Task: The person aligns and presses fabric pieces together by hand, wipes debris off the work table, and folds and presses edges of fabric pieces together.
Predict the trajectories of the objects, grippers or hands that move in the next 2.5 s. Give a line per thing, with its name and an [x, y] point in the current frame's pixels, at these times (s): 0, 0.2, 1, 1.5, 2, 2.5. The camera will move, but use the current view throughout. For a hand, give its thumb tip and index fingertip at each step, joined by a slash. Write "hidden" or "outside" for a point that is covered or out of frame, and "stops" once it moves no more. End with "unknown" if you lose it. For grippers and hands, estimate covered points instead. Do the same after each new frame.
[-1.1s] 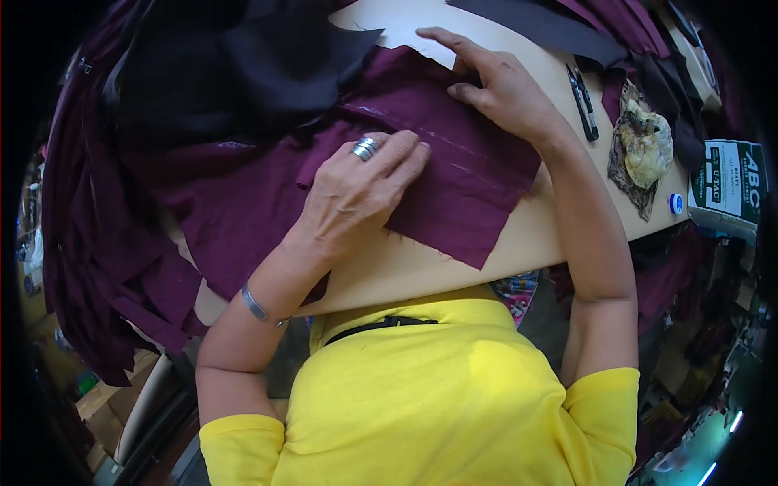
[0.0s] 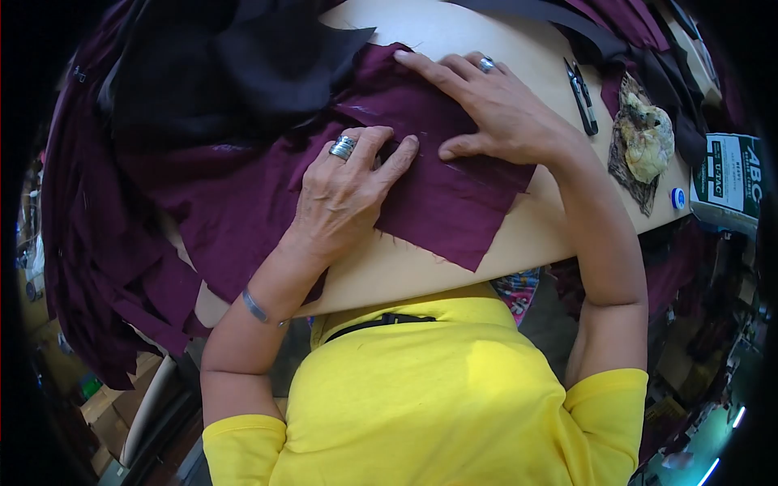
left hand: [374, 170]/[412, 139] [367, 171]/[394, 143] [363, 168]/[399, 133] [348, 168]/[363, 134] [344, 164]/[377, 125] [339, 160]/[356, 138]
right hand: [445, 149]/[403, 55] [475, 157]/[433, 63] [409, 80]/[372, 19] [393, 70]/[354, 14] [396, 71]/[355, 22] [388, 68]/[359, 13]

